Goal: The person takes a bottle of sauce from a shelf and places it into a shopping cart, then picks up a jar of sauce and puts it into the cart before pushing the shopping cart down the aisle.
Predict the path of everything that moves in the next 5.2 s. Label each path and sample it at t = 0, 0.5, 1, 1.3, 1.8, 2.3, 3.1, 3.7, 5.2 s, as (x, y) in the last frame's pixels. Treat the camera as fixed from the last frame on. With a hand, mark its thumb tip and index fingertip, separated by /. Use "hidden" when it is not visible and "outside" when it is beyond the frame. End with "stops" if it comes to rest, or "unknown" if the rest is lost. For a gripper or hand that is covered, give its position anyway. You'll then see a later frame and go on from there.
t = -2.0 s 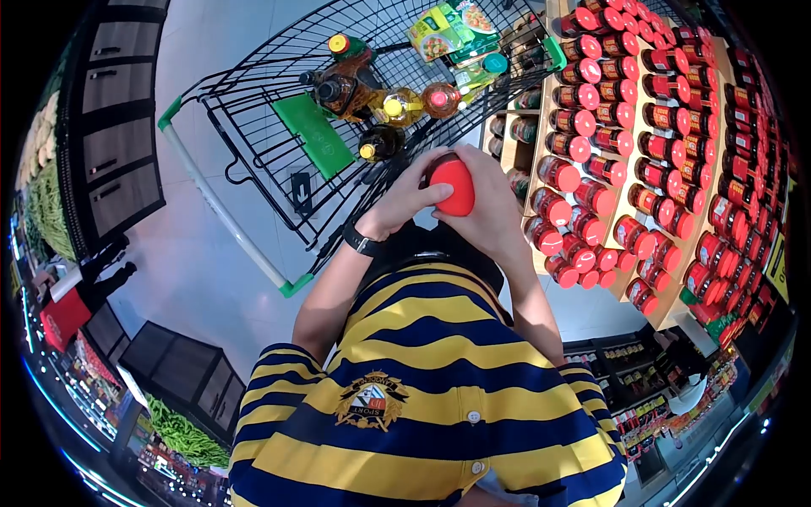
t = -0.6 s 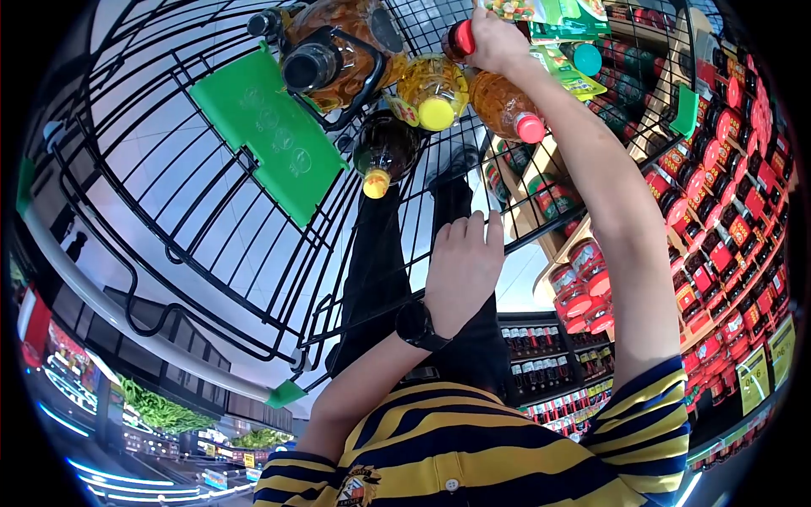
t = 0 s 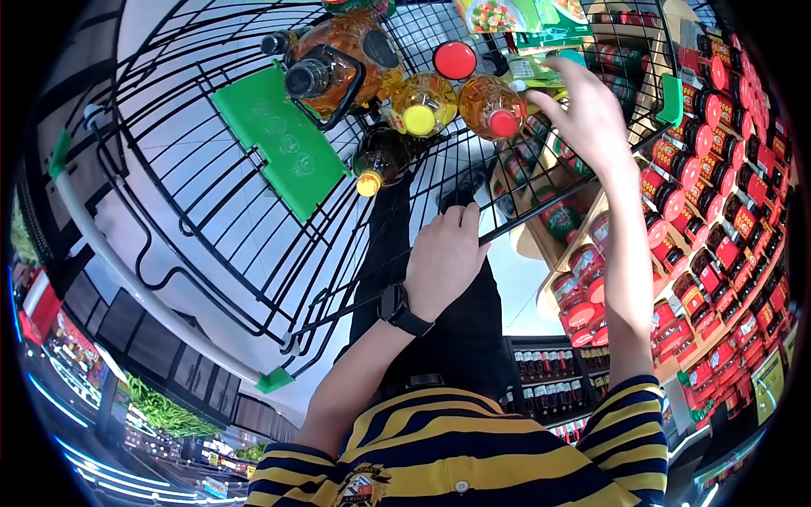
black wire shopping cart with green trim: (367, 152) (458, 143) (504, 116) (540, 90) (565, 82) (566, 88) (571, 80) (568, 82) (590, 95)
left hand: (484, 244)/(473, 211) (497, 237)/(483, 207) (506, 232)/(485, 207) (506, 223)/(488, 201) (516, 217)/(499, 197) (517, 209)/(502, 197) (516, 210)/(499, 190) (515, 210)/(498, 190) unknown
right hand: (537, 92)/(553, 64) (595, 111)/(600, 114) (596, 108)/(601, 120) (606, 108)/(609, 114) (615, 103)/(604, 103) (617, 104)/(609, 104) (618, 101)/(613, 100) (620, 98)/(616, 96) (636, 98)/(632, 96)

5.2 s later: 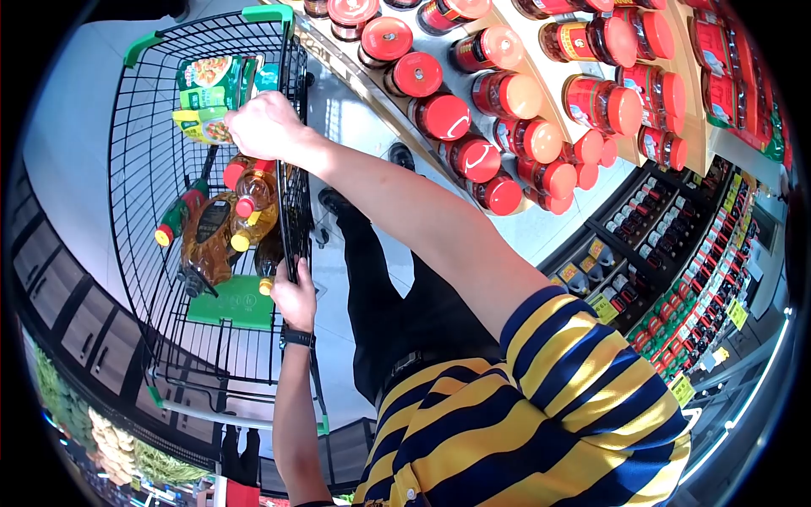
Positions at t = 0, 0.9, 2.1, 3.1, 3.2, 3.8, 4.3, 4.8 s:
chili sauce jar with red label and printed red lid: (507, 95) (507, 95) (483, 109) (482, 497) (473, 463) (502, 478) (495, 467) (513, 476)
black wire shopping cart with green trim: (215, 209) (213, 212) (208, 239) (229, 367) stops
right hand: (238, 132)/(242, 129) (468, 62)/(529, 37) (460, 134)/(531, 73) (438, 498)/outside (437, 505)/outside outside outside outside/(599, 499)

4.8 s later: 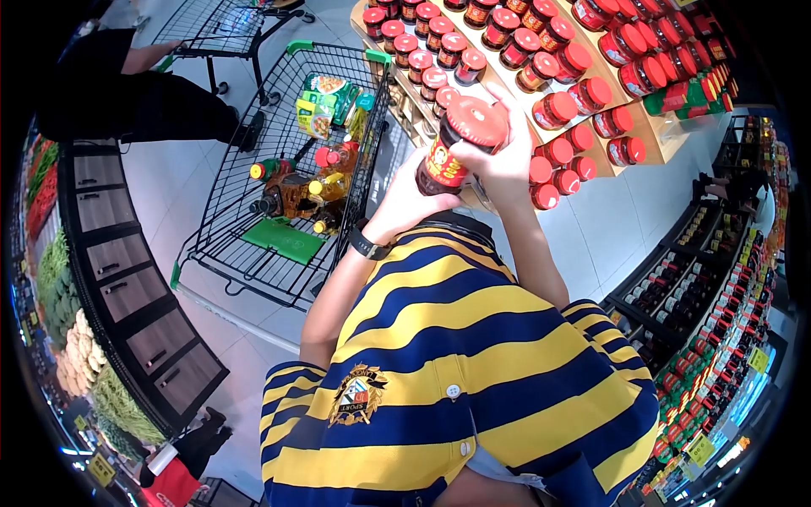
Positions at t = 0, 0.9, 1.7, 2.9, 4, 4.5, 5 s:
chili sauce jar with red label and printed red lid: (460, 144) (444, 141) (429, 132) (411, 131) (426, 139) (363, 169) (334, 154)
left hand: (457, 203)/(447, 149) (431, 168)/(455, 169) (396, 152)/(452, 157) (372, 151)/(433, 147) (429, 186)/(416, 144) (372, 212)/(366, 170) (355, 202)/(343, 184)
right hand: (449, 146)/(487, 87) (463, 117)/(426, 119) (462, 110)/(429, 109) (427, 148)/(415, 105) (421, 144)/(419, 101) (346, 188)/(359, 127) (329, 166)/(337, 117)

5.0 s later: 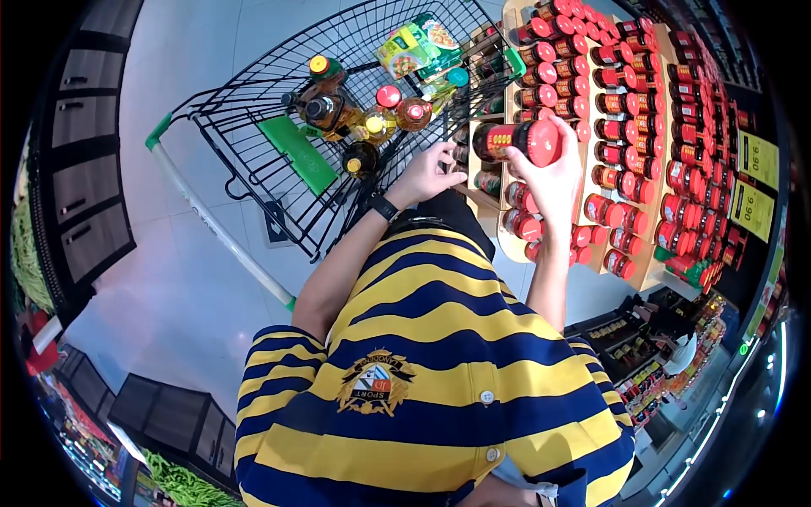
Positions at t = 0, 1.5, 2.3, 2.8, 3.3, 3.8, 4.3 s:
chili sauce jar with red label and printed red lid: (517, 142) (365, 79) (361, 94) (368, 67) stops
black wire shopping cart with green trim: (345, 124) (345, 124) (345, 124) (358, 123) (360, 120) (365, 109) (370, 106)
left hand: (464, 181)/(454, 151) (390, 83)/(375, 79) (395, 140)/(383, 127) (386, 198)/(365, 184) (382, 193)/(367, 186) (385, 190)/(369, 190) (371, 184)/(361, 183)
right hand: (509, 150)/(549, 119) (368, 85)/(360, 68) (364, 101)/(360, 87) (414, 129)/(412, 119) (458, 121)/(456, 105) (464, 113)/(472, 102) (457, 109)/(467, 101)

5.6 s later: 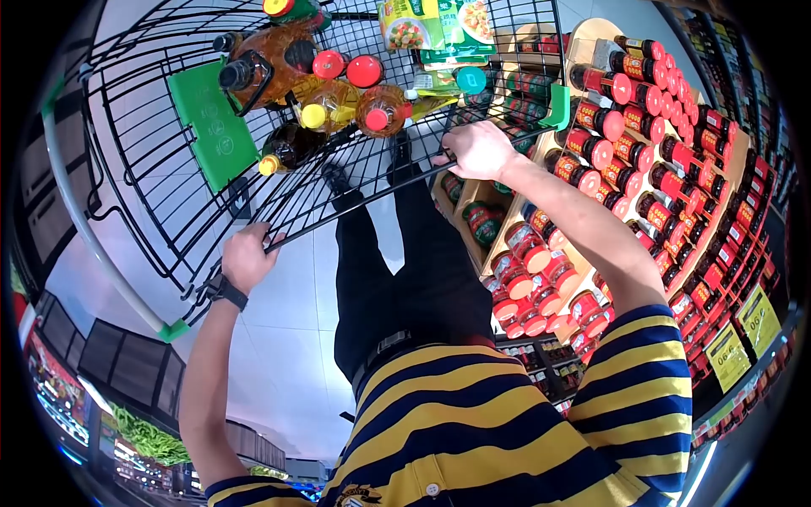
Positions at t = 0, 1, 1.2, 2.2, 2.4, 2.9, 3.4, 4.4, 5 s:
right hand: (439, 160)/(457, 152) (441, 160)/(458, 151) (440, 160)/(459, 151) (444, 149)/(464, 141) stops

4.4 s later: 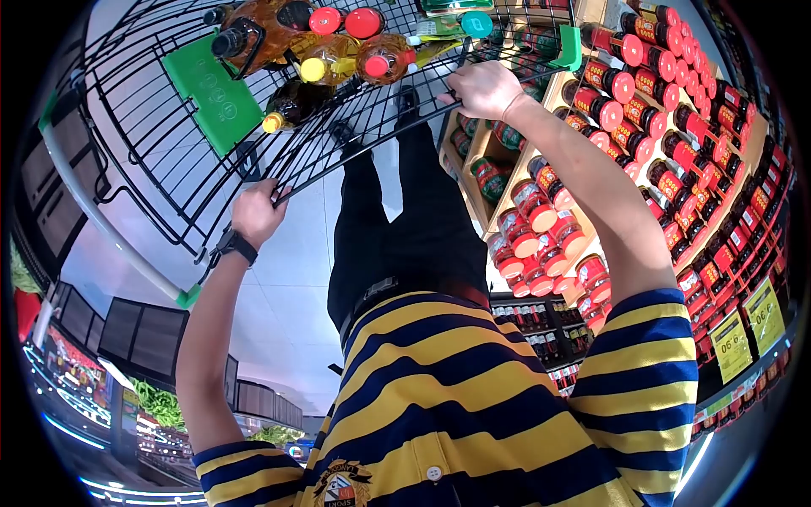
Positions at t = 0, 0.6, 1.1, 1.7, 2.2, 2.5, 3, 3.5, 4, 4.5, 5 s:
black wire shopping cart with green trim: (309, 81) (309, 80) (308, 82) (292, 81) (295, 75) (294, 73) (296, 59) (301, 43) (314, 27) (310, 16) (294, 21)
left hand: (287, 190)/(274, 186) (284, 191)/(275, 186) (290, 192)/(277, 191) (292, 199)/(278, 203) (293, 198)/(280, 201) (292, 195)/(280, 197) (290, 191)/(280, 192) (292, 186)/(280, 190) (284, 179)/(279, 172) (256, 165)/(250, 162) (231, 147)/(223, 153)
right hand: (445, 98)/(465, 90) (444, 98)/(464, 90) (445, 95)/(466, 89) (451, 94)/(469, 89) (450, 92)/(469, 86) (451, 91)/(470, 85) (453, 82)/(472, 78) (456, 75)/(477, 68) (459, 54)/(473, 50) (442, 40)/(446, 39) (402, 36)/(414, 36)

